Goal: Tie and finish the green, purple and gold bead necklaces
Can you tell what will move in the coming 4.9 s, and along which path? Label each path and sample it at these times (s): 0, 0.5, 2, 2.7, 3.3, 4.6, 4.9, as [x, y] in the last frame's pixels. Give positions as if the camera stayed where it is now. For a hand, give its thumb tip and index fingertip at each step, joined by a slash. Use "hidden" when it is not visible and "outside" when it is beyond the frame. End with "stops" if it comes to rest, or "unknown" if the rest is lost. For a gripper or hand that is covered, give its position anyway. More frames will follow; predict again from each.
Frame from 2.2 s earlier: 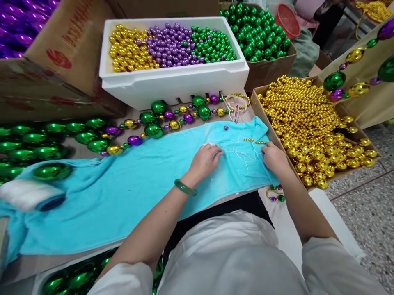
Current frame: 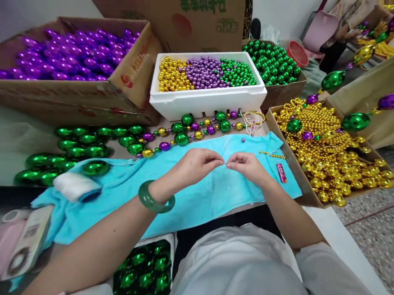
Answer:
white thread: [227, 162] [243, 159] [227, 170] [239, 173] [220, 181] [241, 169] [248, 167]
long beading needle: hidden hidden [213, 166] [173, 170] [196, 165] [203, 173] [206, 170]
left hand: [223, 162]/[224, 165] [205, 170]/[202, 174] [208, 169]/[214, 167] [174, 179]/[179, 177] [194, 176]/[198, 173] [199, 179]/[205, 174] [198, 180]/[205, 172]
right hand: [227, 165]/[228, 162] [279, 149]/[279, 149] [216, 164]/[217, 163] [202, 176]/[202, 178] [199, 163]/[202, 165] [198, 163]/[202, 166] [210, 163]/[210, 164]

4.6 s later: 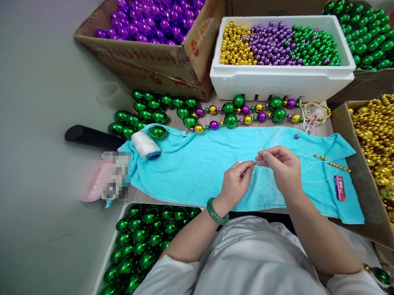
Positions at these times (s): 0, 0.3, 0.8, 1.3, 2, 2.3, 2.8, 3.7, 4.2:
white thread: [305, 170] [308, 170] [293, 173] [297, 185] [283, 169] [276, 173] [277, 175] [287, 169] [284, 170]
long beading needle: [256, 162] [258, 160] [253, 156] [299, 168] [296, 147] [291, 149] [290, 150] [295, 145] [292, 145]
left hand: [252, 168]/[258, 164] [250, 168]/[256, 161] [238, 160]/[244, 158] [282, 165]/[279, 164] [302, 136]/[310, 131] [305, 48]/[303, 53] [318, 60]/[317, 58] [284, 117]/[286, 111] [278, 119]/[283, 113]
right hand: [262, 152]/[264, 155] [267, 153]/[267, 155] [367, 146]/[371, 152] [334, 168]/[328, 155] [302, 157]/[297, 160] [296, 165]/[293, 165] [297, 166]/[293, 165] [311, 166]/[309, 164] [309, 166]/[306, 165]

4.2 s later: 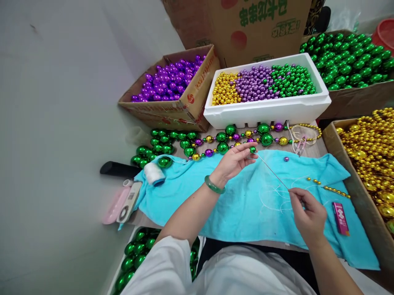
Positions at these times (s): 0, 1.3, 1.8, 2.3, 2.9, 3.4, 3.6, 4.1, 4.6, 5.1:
white thread: [274, 197] [271, 204] [264, 200] [257, 196] [261, 208] [263, 206] [263, 204] [267, 201] stops
long beading needle: [273, 172] [274, 176] [264, 169] [255, 161] [254, 175] [259, 180] [261, 178] [265, 175] stops
small green bead: [252, 150] [263, 166] [263, 169] [263, 171] [269, 192] [270, 190] [271, 188] [275, 185] stops
large purple bead: hidden hidden hidden [180, 97] [227, 153] [239, 162] [242, 161] [249, 160] stops
left hand: [251, 151]/[256, 144] [260, 170]/[260, 142] [168, 99]/[165, 96] [176, 95]/[180, 90] [217, 147]/[231, 153] [233, 159]/[237, 152] [238, 160]/[242, 155] [244, 161]/[250, 150] [252, 168]/[256, 153] [252, 168]/[253, 152]
right hand: [291, 195]/[288, 193] [283, 192]/[283, 187] unknown

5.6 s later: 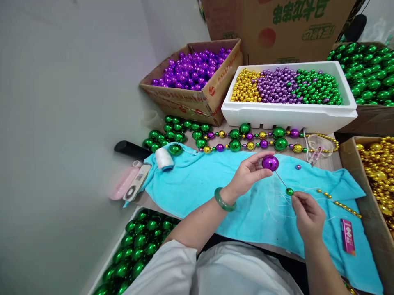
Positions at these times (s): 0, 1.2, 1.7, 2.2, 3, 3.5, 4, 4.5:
white thread: [279, 205] [278, 205] [279, 203] [278, 205] [280, 205] [280, 205] [283, 214] [301, 209]
long beading needle: [281, 180] [292, 165] [279, 169] [275, 176] [273, 173] [272, 173] [270, 170] [254, 174]
small green bead: [289, 192] [293, 186] [294, 195] [291, 198] [292, 199] [290, 197] [282, 193] [265, 190]
large purple bead: [270, 164] [292, 178] [287, 185] [283, 187] [283, 188] [282, 187] [277, 186] [259, 183]
small gold bead: hidden hidden [267, 152] [265, 158] [261, 154] [263, 155] [271, 177] [255, 176]
left hand: [274, 174]/[273, 154] [247, 94]/[248, 92] [265, 152]/[270, 149] [264, 158]/[266, 152] [261, 156]/[262, 148] [263, 158]/[264, 151] [275, 182]/[274, 164] [254, 182]/[257, 169]
right hand: [291, 199]/[291, 196] [294, 189]/[292, 190] [297, 202]/[295, 200] [294, 207]/[292, 204] [295, 207]/[293, 205] [295, 206]/[293, 204] [281, 198]/[282, 198] [268, 193]/[268, 194]

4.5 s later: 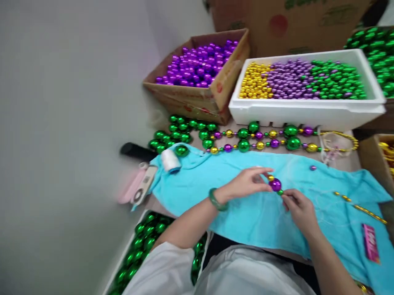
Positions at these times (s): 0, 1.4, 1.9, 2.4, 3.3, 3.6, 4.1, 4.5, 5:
white thread: [323, 215] [308, 207] [308, 208] [309, 208] [301, 213] [300, 213] stops
long beading needle: [268, 175] [286, 169] [293, 168] [294, 176] hidden hidden hidden hidden hidden
small green bead: [281, 193] [314, 193] [323, 196] [315, 196] [309, 197] stops
large purple bead: [275, 185] [303, 185] [312, 186] [305, 187] [301, 190] stops
small gold bead: [271, 178] [294, 177] [303, 178] [297, 179] [295, 184] stops
large green bead: hidden [268, 149] [273, 152] [290, 168] [290, 173] [288, 174] [287, 172] [287, 169] [287, 168]
left hand: [273, 186]/[274, 171] [262, 144]/[270, 147] [266, 147]/[276, 151] [289, 168]/[287, 156] [291, 179]/[292, 159] [293, 181]/[293, 160] [289, 177]/[290, 157] [285, 173]/[287, 154] [287, 176]/[286, 155]
right hand: [285, 195]/[284, 197] [323, 199]/[321, 201] [330, 203]/[329, 205] [320, 201]/[319, 202] [312, 201]/[311, 203] [311, 202]/[311, 202] stops

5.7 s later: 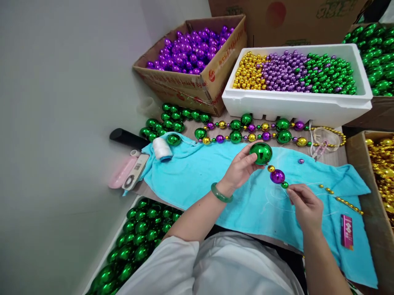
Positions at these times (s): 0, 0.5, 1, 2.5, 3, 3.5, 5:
white thread: [277, 201] [281, 198] [280, 200] [286, 199] [276, 203] [272, 205] [268, 211]
long beading needle: [268, 165] [266, 162] [264, 161] hidden hidden [257, 173] [271, 175]
large purple bead: [278, 176] [276, 175] [274, 173] [289, 180] [281, 185] [272, 185] [265, 193]
small gold bead: [271, 169] [270, 167] [267, 165] hidden [279, 180] [268, 181] [265, 185]
large green bead: [260, 153] [258, 151] [256, 151] [289, 165] [266, 167] [241, 155] [243, 162]
left hand: [257, 156]/[262, 142] [255, 153]/[257, 142] [252, 150]/[255, 148] [291, 179]/[284, 152] [270, 178]/[265, 153] [240, 155]/[241, 147] [244, 173]/[243, 150]
right hand: [288, 191]/[287, 191] [288, 187]/[286, 186] [288, 188]/[285, 188] [295, 185]/[292, 186] [288, 193]/[289, 186] [272, 186]/[272, 176] [272, 180]/[272, 178]

